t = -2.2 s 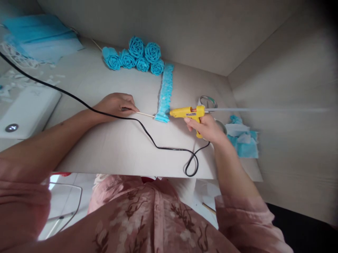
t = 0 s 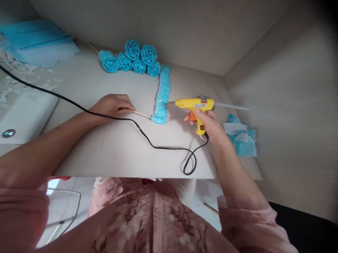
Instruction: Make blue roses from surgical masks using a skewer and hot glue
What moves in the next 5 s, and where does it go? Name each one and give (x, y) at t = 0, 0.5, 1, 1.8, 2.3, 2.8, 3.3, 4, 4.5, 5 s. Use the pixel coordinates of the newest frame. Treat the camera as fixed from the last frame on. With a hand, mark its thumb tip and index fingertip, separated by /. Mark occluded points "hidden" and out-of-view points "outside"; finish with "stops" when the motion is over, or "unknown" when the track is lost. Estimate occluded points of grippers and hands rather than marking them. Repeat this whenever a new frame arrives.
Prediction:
yellow hot glue gun: (198, 108) (197, 107) (197, 108) (185, 119) (177, 123) (176, 124) (179, 124) (184, 123) (197, 112) (200, 110)
left hand: (132, 110)/(135, 114) (133, 109)/(134, 113) (131, 109)/(130, 113) (130, 112)/(131, 116) (130, 112)/(131, 116) (130, 112)/(131, 116) (131, 112)/(131, 116) (130, 112)/(131, 116) (139, 113)/(139, 104) (149, 121)/(153, 104)
right hand: (194, 108)/(188, 117) (193, 108)/(188, 116) (192, 109)/(187, 116) (180, 126)/(179, 133) (171, 130)/(164, 124) (170, 131)/(164, 121) (172, 130)/(167, 124) (177, 129)/(182, 136) (193, 114)/(186, 119) (196, 111)/(186, 118)

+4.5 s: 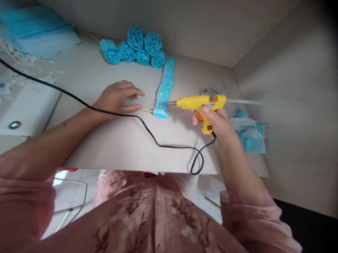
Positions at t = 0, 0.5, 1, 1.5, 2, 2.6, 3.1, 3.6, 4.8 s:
yellow hot glue gun: (205, 105) (208, 103) (201, 106) (188, 113) (189, 110) (192, 110) (193, 106) (192, 107) (191, 109)
left hand: (142, 106)/(143, 98) (153, 115)/(157, 98) (152, 110)/(158, 93) (152, 110)/(157, 92) (152, 110)/(159, 93) (147, 108)/(159, 94) stops
right hand: (200, 107)/(191, 112) (204, 103)/(192, 112) (196, 109)/(189, 119) (183, 117)/(184, 129) (183, 114)/(182, 123) (186, 111)/(186, 122) (188, 106)/(184, 117) (187, 107)/(184, 118) (186, 109)/(184, 120)

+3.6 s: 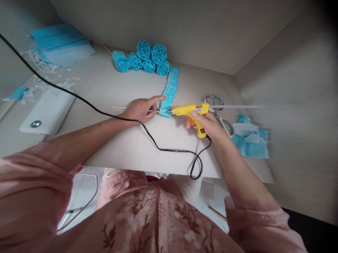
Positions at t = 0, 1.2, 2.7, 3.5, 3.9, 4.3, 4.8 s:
yellow hot glue gun: (194, 112) (193, 113) (191, 114) (194, 114) (197, 114) (208, 105) (205, 93)
left hand: (151, 112)/(164, 99) (150, 113)/(165, 98) (151, 113)/(164, 99) (152, 113)/(164, 99) (151, 113)/(164, 99) (151, 116)/(159, 103) (138, 109)/(135, 113)
right hand: (190, 111)/(187, 122) (188, 113)/(187, 124) (186, 115)/(183, 125) (189, 115)/(187, 126) (192, 113)/(188, 122) (208, 101)/(198, 112) (202, 91)/(191, 99)

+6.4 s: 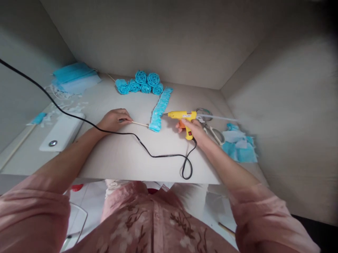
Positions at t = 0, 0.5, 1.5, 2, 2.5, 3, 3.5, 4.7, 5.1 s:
yellow hot glue gun: (185, 117) (191, 106) (185, 114) (190, 116) stops
left hand: (132, 120)/(132, 123) (129, 118)/(130, 121) (142, 126)/(140, 119) (145, 128)/(141, 122) (147, 123)/(145, 122) (150, 122)/(148, 121) (149, 122)/(147, 122) stops
right hand: (179, 118)/(178, 125) (182, 114)/(183, 110) (179, 119)/(178, 121) (197, 120)/(195, 122) (163, 130)/(166, 130) (157, 128)/(163, 127) (156, 128)/(164, 134) (158, 127)/(163, 134) (155, 125)/(163, 133)

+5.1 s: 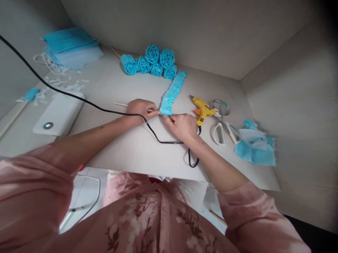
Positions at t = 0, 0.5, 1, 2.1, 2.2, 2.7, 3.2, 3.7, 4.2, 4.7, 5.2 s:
right hand: (164, 115)/(171, 125) (165, 115)/(170, 125) (168, 115)/(171, 125) (166, 117)/(172, 128) (166, 117)/(171, 128) (164, 115)/(169, 126) (166, 115)/(170, 126) (167, 117)/(177, 128) (167, 118)/(176, 128) (166, 117)/(174, 128) (163, 114)/(172, 127)

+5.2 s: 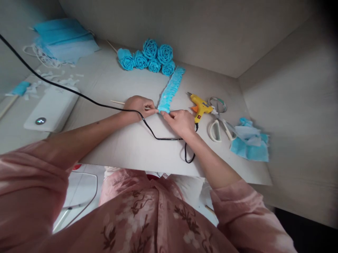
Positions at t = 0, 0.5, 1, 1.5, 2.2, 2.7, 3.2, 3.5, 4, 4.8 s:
right hand: (161, 111)/(169, 124) (166, 113)/(173, 124) (162, 113)/(167, 124) (165, 114)/(170, 124) (164, 113)/(168, 125) (163, 115)/(170, 127) (162, 114)/(169, 126) (161, 114)/(170, 126) (170, 112)/(175, 124) (178, 107)/(179, 114)

